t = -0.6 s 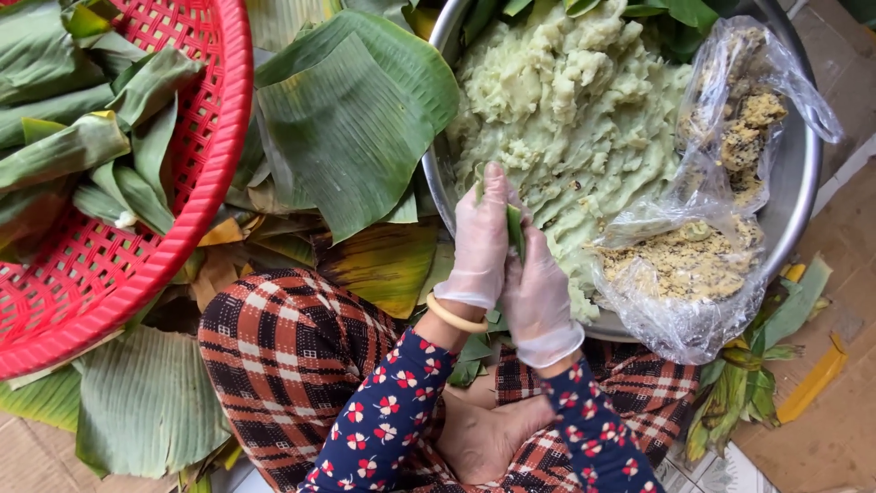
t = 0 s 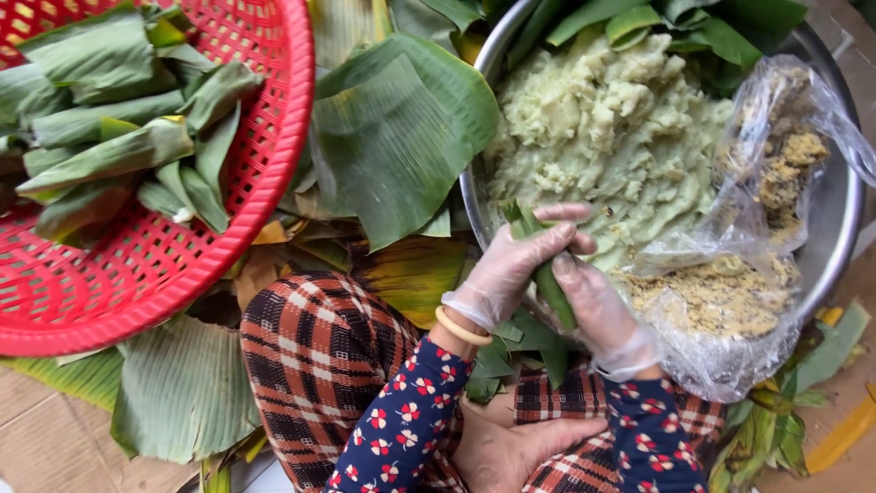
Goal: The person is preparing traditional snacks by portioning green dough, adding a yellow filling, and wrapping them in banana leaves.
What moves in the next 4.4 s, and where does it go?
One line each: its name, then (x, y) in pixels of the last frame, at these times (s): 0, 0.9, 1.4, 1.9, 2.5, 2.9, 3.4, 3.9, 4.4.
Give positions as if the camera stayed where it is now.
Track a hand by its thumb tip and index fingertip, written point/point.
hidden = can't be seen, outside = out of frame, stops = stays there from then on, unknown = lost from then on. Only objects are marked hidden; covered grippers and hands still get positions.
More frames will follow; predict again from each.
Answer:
rolled banana-leaf snack parcel: (542, 267) outside (135, 236) stops
flat green banana leaf piece: hidden hidden hidden outside (494, 159) (500, 190) (574, 218) (433, 203) (353, 189)
left hand: (584, 226)/(582, 202) outside (492, 18)/outside outside (445, 143)/(457, 125) (415, 141)/(410, 122) (512, 288)/(489, 243) (456, 250)/(436, 229) (400, 256)/(370, 234)
right hand: (547, 263)/(541, 277) (534, 291)/(535, 268) (504, 308)/(509, 266) (499, 308)/(510, 271) (556, 248)/(557, 224) (537, 184)/(540, 172) (606, 225)/(590, 201) (560, 318)/(565, 316) (513, 308)/(521, 285)

